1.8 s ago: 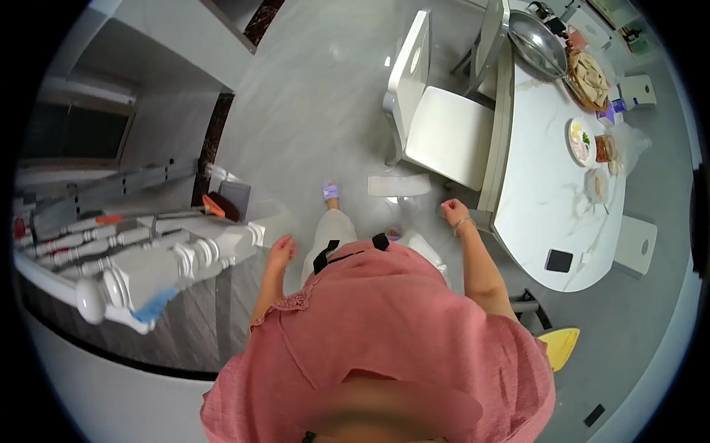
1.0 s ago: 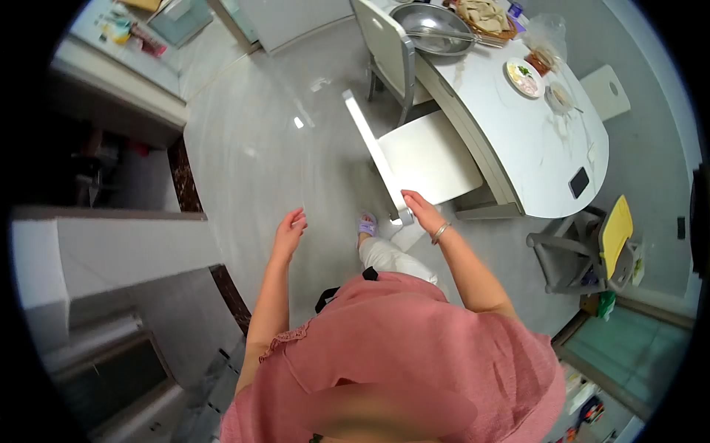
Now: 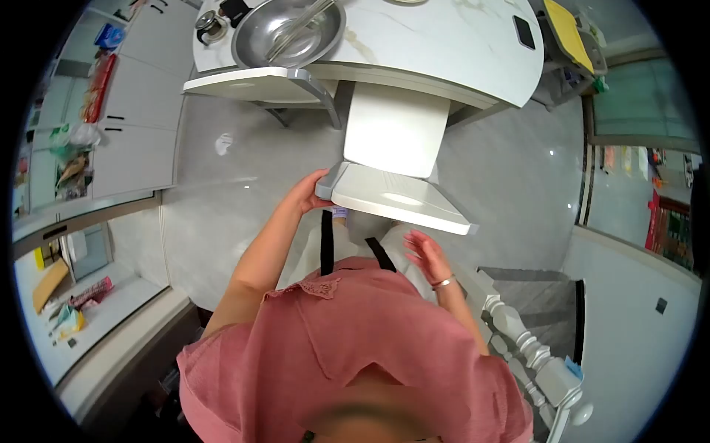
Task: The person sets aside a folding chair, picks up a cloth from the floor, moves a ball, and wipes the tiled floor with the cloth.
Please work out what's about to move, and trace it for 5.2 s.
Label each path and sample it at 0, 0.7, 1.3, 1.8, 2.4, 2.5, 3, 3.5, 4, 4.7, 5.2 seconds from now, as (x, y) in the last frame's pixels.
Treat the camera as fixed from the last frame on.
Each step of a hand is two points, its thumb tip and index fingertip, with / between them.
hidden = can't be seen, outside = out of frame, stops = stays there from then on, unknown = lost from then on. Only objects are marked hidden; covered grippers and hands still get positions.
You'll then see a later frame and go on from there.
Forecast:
white chair with grey frame: (390, 158) (389, 163) (428, 195) (510, 213) (560, 215) (570, 206) (588, 173) (593, 170) (598, 179) stops
left hand: (328, 169)/(336, 175) (340, 164)/(355, 168) (393, 235)/(405, 237) (500, 267)/(505, 266) (563, 225)/(564, 233) (576, 212)/(575, 219) (598, 184)/(600, 189) (605, 187)/(602, 189) (610, 182)/(606, 185) (559, 202)/(555, 208) (496, 258)/(493, 257)
right hand: (423, 239)/(412, 231) (425, 205)/(419, 197) (505, 290)/(500, 269) (585, 328)/(583, 311) (633, 259)/(631, 249) (643, 242)/(641, 231) (653, 209)/(650, 202) (649, 199)/(647, 197) (644, 221)/(640, 221) (646, 192)/(651, 193) (579, 182)/(577, 166)

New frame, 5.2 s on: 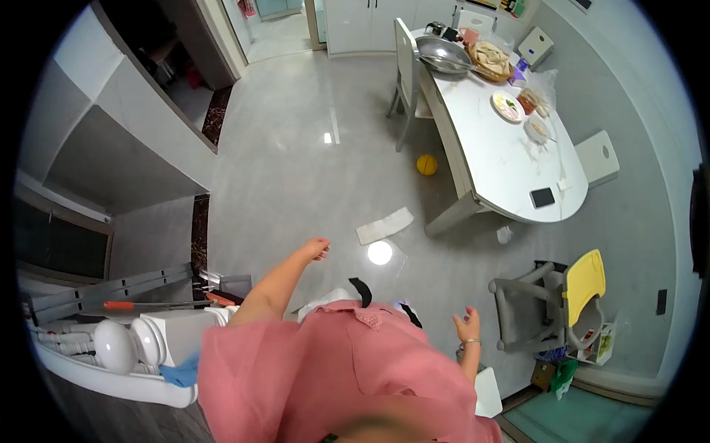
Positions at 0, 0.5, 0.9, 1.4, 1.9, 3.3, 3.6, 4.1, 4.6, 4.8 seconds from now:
white chair with grey frame: (410, 89) (410, 89) (410, 89) (410, 89) (410, 89) (374, 77) (373, 94) (373, 95) (375, 97) (365, 108)
left hand: (330, 242)/(330, 245) (295, 237)/(295, 243) (280, 206)/(283, 212) (276, 98)/(277, 102) (321, 67)/(322, 71) (357, 22)/(361, 29) (361, 49)/(355, 54) (365, 61)/(358, 65) (351, 70)/(344, 72) (343, 82)/(335, 84)
right hand: (454, 316)/(468, 307) (430, 217)/(437, 209) (380, 143)/(384, 139) (372, 90)/(374, 98) (407, 36)/(403, 47) (360, 39)/(360, 40) (351, 61)/(350, 66) (366, 58)/(372, 62) (382, 36)/(379, 40) (358, 37)/(355, 42)

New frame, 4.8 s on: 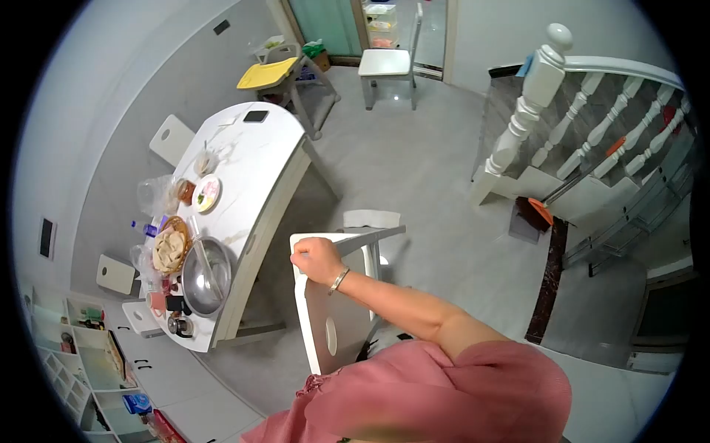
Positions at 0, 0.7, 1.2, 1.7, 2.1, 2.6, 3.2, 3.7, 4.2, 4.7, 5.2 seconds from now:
white chair with grey frame: (327, 293) (390, 175) (399, 112) (405, 95) (416, 96) (428, 96) stops
left hand: (331, 334)/(340, 338) (397, 231)/(405, 238) (410, 140)/(418, 145) (422, 104)/(430, 106) (435, 95)/(443, 96) (445, 83)/(449, 93) (406, 151)/(404, 159) (423, 241)/(419, 247) (441, 280)/(440, 285) (369, 302)/(371, 306) (331, 301)/(330, 308)
right hand: (293, 257)/(301, 261) (414, 97)/(418, 102) (412, 30)/(414, 33) (422, 26)/(424, 28) (439, 29)/(441, 32) (453, 32)/(456, 34) (439, 33)/(434, 30) (415, 151)/(410, 153) (401, 187)/(396, 188) (366, 213)/(367, 210) (377, 238)/(380, 235)

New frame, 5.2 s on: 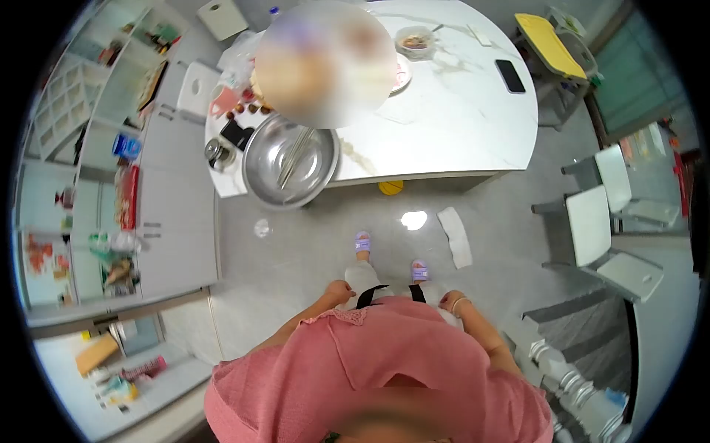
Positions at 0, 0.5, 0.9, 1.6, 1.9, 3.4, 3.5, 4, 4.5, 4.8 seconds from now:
long white cloth: (456, 237) (456, 237) (456, 237) (459, 238) (469, 246) (476, 310) (484, 301) (469, 235) (444, 242) (474, 251)
left hand: (355, 294)/(348, 293) (323, 283)/(322, 281) (340, 300)/(334, 303) (451, 233)/(455, 227) (462, 242)/(468, 235) (455, 249)/(470, 243) (455, 249)/(471, 243) (454, 237)/(460, 230) (443, 239)/(450, 230) (470, 247)/(480, 243)
right hand: (437, 305)/(441, 302) (399, 342)/(399, 341) (401, 358)/(397, 358) (454, 256)/(459, 249) (462, 262)/(468, 258) (477, 306)/(484, 308) (485, 296)/(493, 297) (461, 235)/(465, 228) (439, 250)/(443, 240) (469, 259)/(473, 252)

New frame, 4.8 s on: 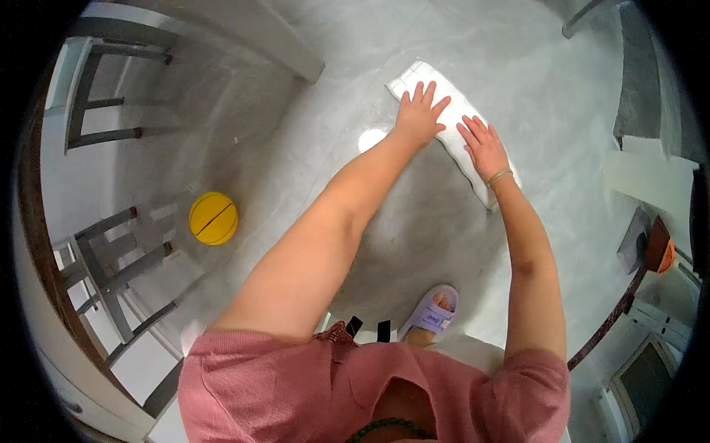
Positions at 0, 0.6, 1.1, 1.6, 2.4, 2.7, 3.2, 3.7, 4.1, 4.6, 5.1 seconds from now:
long white cloth: (457, 124) (395, 162) (466, 193) (432, 164) (420, 205) (425, 190) (439, 172) (440, 181) (438, 198) (446, 187) (452, 184)
left hand: (441, 125)/(447, 97) (342, 207)/(351, 176) (410, 199)/(440, 191) (395, 172)/(405, 146) (377, 202)/(387, 177) (385, 194)/(394, 167) (399, 180)/(405, 153) (413, 183)/(414, 163) (428, 204)/(441, 179) (434, 193)/(443, 173) (444, 189)/(454, 165)
right hand: (467, 148)/(457, 126) (397, 160)/(381, 151) (481, 206)/(478, 183) (429, 190)/(439, 159) (417, 234)/(426, 198) (423, 213)/(436, 177) (427, 195)/(449, 160) (429, 203)/(451, 168) (446, 204)/(451, 185) (451, 193)/(454, 174) (455, 190)/(460, 173)

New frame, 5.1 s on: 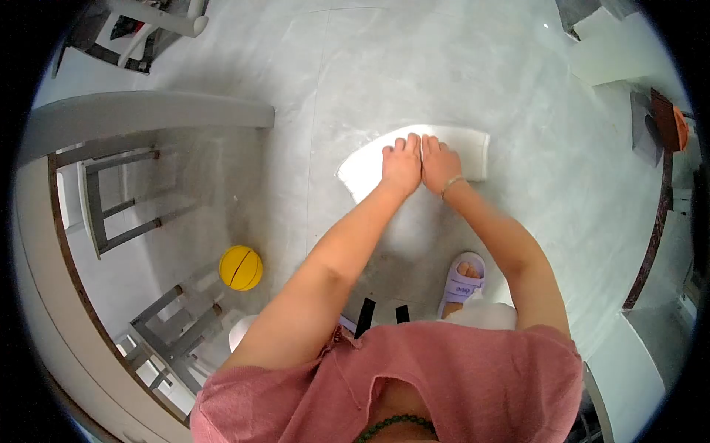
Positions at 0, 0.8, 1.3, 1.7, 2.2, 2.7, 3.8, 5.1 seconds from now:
long white cloth: (414, 156) (414, 200) (416, 199) (415, 200) (385, 125) (422, 218) (289, 176) (255, 219)
small yellow basketball: (240, 268) (240, 268) (240, 268) (240, 268) (240, 268) (240, 268) (240, 268) (215, 240)
left hand: (416, 164)/(415, 139) (414, 146)/(401, 144) (409, 149)/(400, 145) (402, 157)/(401, 155) (376, 157)/(376, 134) (402, 242)/(415, 222) (285, 173)/(279, 157) (203, 251)/(187, 241)
right hand: (426, 160)/(425, 143) (430, 215)/(425, 190) (429, 215)/(425, 188) (428, 217)/(424, 190) (397, 139)/(389, 111) (442, 239)/(435, 212) (309, 207)/(302, 183) (275, 230)/(261, 222)

